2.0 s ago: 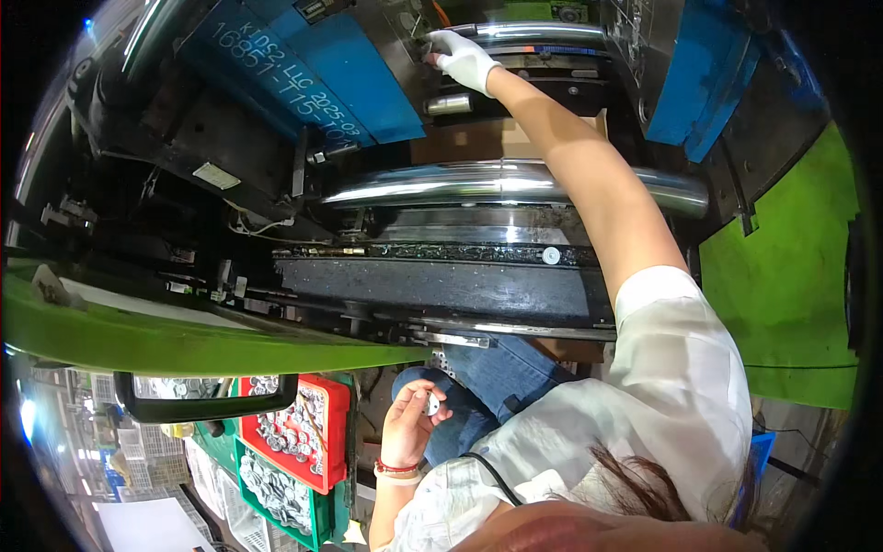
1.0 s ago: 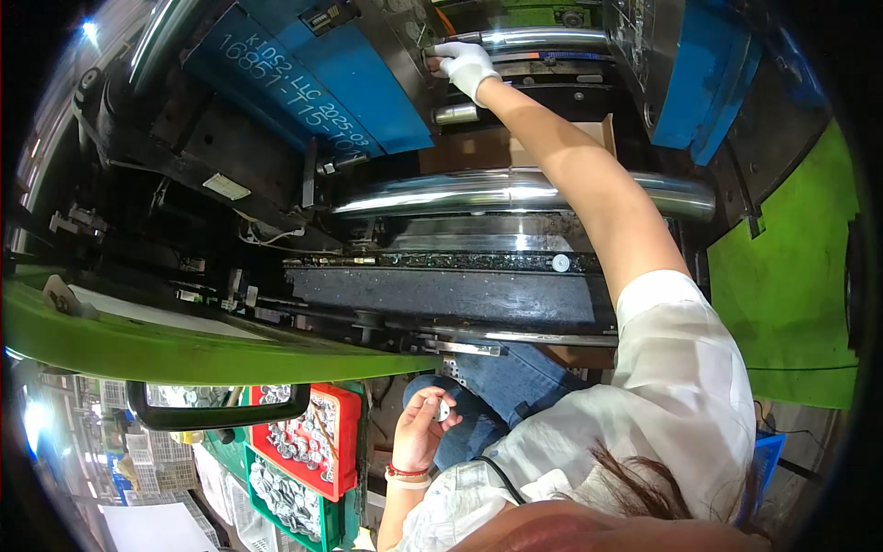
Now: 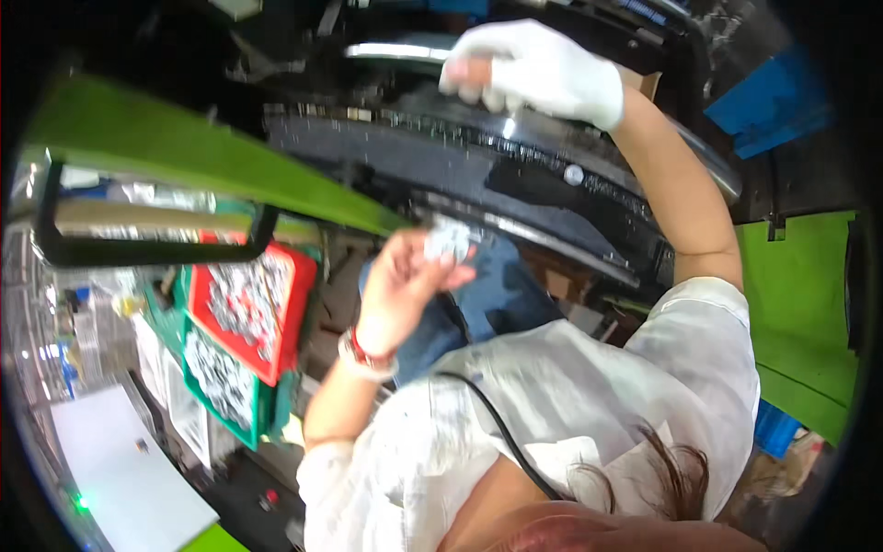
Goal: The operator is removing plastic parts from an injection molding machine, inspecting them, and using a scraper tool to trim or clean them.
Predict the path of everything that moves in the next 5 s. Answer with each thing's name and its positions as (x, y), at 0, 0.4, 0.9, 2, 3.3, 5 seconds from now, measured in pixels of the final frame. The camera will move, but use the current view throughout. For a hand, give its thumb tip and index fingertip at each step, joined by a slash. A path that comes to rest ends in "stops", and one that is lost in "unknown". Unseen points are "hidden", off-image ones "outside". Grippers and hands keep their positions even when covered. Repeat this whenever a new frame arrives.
small gray disc with holes: (447, 241) (447, 201) (458, 215) outside outside hidden
left hand: (443, 260)/(441, 238) (428, 226)/(434, 205) (436, 233)/(443, 196) (408, 237)/(393, 208) (151, 300)/(123, 297) (148, 172)/(132, 166)
right hand: (459, 75)/(450, 77) (457, 191)/(446, 180) (480, 202)/(460, 192) outside outside (620, 404)/(629, 398)

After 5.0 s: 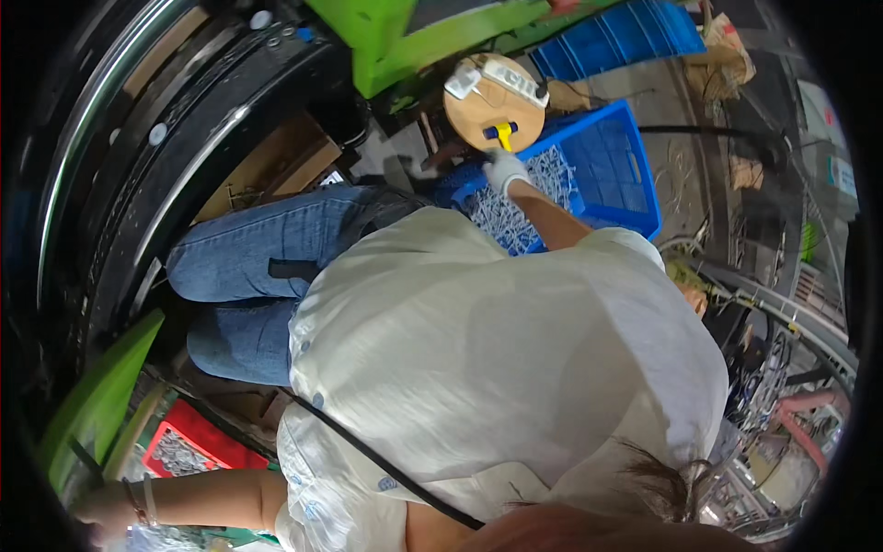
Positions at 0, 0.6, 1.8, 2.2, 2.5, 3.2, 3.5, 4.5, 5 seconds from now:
right hand: (481, 166)/(485, 152) (517, 193)/(527, 192) unknown

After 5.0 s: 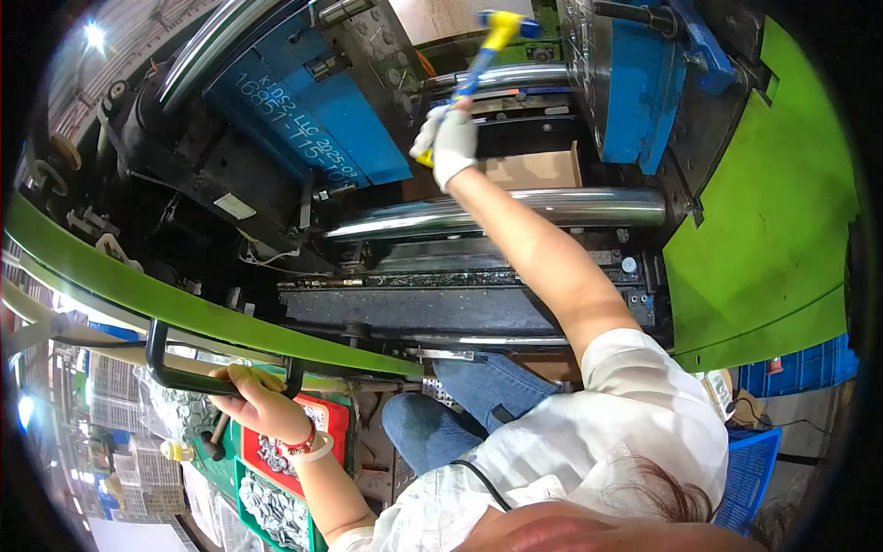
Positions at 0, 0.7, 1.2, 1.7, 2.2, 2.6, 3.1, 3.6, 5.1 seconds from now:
yellow and blue mallet: (472, 79) (443, 60) (460, 59) (472, 64) (476, 98) (474, 107) (488, 103) (485, 88) (482, 68)
right hand: (457, 97)/(430, 121) (450, 70)/(428, 92) (462, 70)/(441, 91) (474, 79)/(451, 101) (478, 115)/(450, 135) (479, 125)/(452, 147) (486, 121)/(459, 139) (484, 102)/(453, 120) (469, 82)/(443, 98)

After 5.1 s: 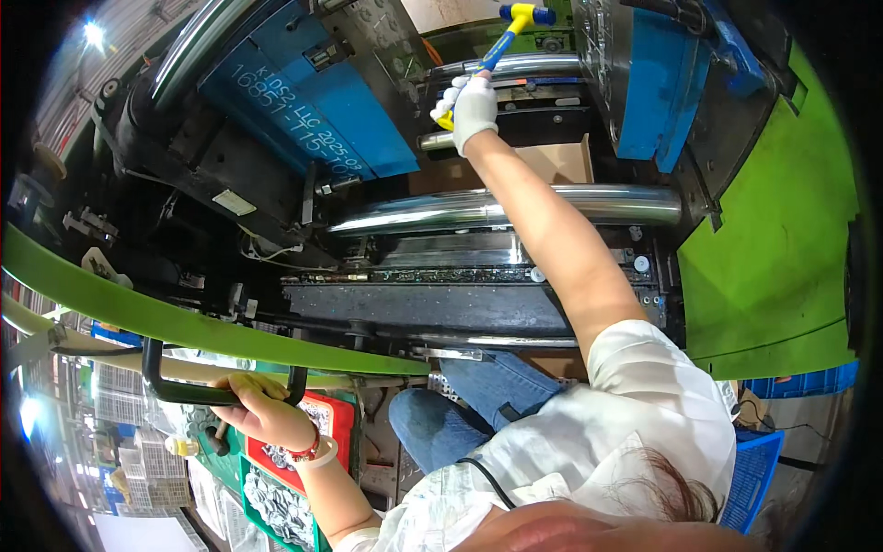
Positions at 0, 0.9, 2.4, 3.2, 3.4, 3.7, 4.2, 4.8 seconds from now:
yellow and blue mallet: (493, 57) (476, 64) (444, 134) (581, 367) (652, 410) (686, 453) (693, 429) (706, 407)
green sliding safety door with black handle: (204, 334) (204, 334) (204, 334) (315, 331) (385, 335) (470, 330) (592, 363) (558, 266)
left hand: (237, 379)/(223, 367) (235, 378)/(226, 367) (238, 374)/(225, 363) (270, 353)/(260, 348) (331, 355)/(329, 349) (512, 379)/(509, 349) (720, 433)/(761, 411) (462, 530)/(456, 524)
right hand: (479, 71)/(452, 87) (468, 83)/(437, 103) (463, 129)/(445, 157) (600, 409)/(609, 392) (657, 435)/(663, 428) (675, 474)/(679, 474) (673, 446)/(682, 441) (648, 410)/(654, 403)

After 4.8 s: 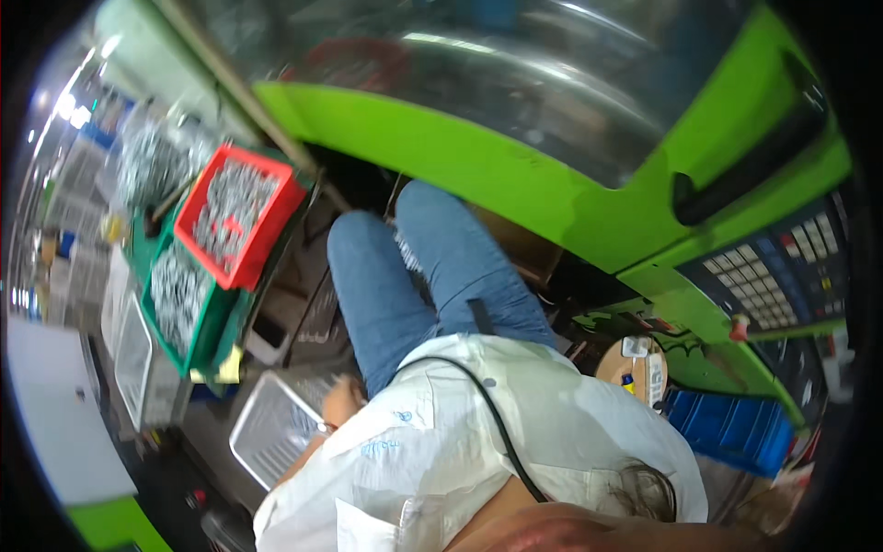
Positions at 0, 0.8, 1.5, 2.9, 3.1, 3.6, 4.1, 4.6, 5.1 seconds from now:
left hand: (351, 380)/(347, 371) (371, 432)/(369, 429) (374, 438)/(374, 438) (297, 292)/(295, 296) (295, 293)/(294, 295) (294, 302)/(295, 303) (347, 274)/(349, 279) stops
right hand: (573, 361)/(580, 360) (586, 330)/(593, 331) (548, 306)/(551, 308) (519, 278)/(523, 279) (509, 285)/(513, 287) (476, 237)/(486, 228) (471, 230)/(478, 232) (476, 239)/(477, 240) (469, 237)/(463, 235)

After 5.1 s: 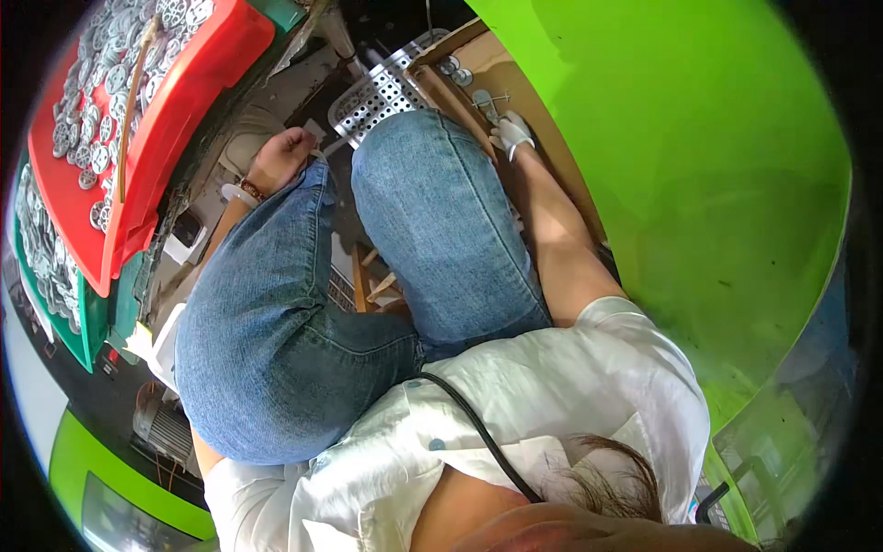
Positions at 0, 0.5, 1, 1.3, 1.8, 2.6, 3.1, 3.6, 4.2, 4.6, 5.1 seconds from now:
gray plastic sprue runner: (491, 106) (529, 135) hidden hidden hidden hidden hidden hidden hidden hidden hidden
handful of gray molded discs: (466, 84) (466, 84) (466, 84) (466, 84) (466, 84) (466, 84) (476, 83) (471, 77) (470, 70) (474, 70) (498, 90)
left hand: (310, 141)/(310, 150) (303, 135)/(310, 137) (298, 101)/(304, 95) (286, 112)/(292, 105) (307, 139)/(309, 142) (313, 153)/(315, 156) (312, 148)/(314, 152) (313, 153)/(316, 156) (314, 154)/(318, 156) (316, 153)/(319, 157) (316, 145)/(322, 149)
right hand: (498, 124)/(492, 116) (538, 160)/(533, 157) (552, 430)/(551, 422) (544, 375)/(540, 368) (518, 165)/(520, 157) (503, 103)/(507, 104) (478, 90)/(488, 88) (474, 80)/(482, 84) (468, 66)/(467, 69) (465, 67)/(467, 71) (504, 80)/(501, 80)

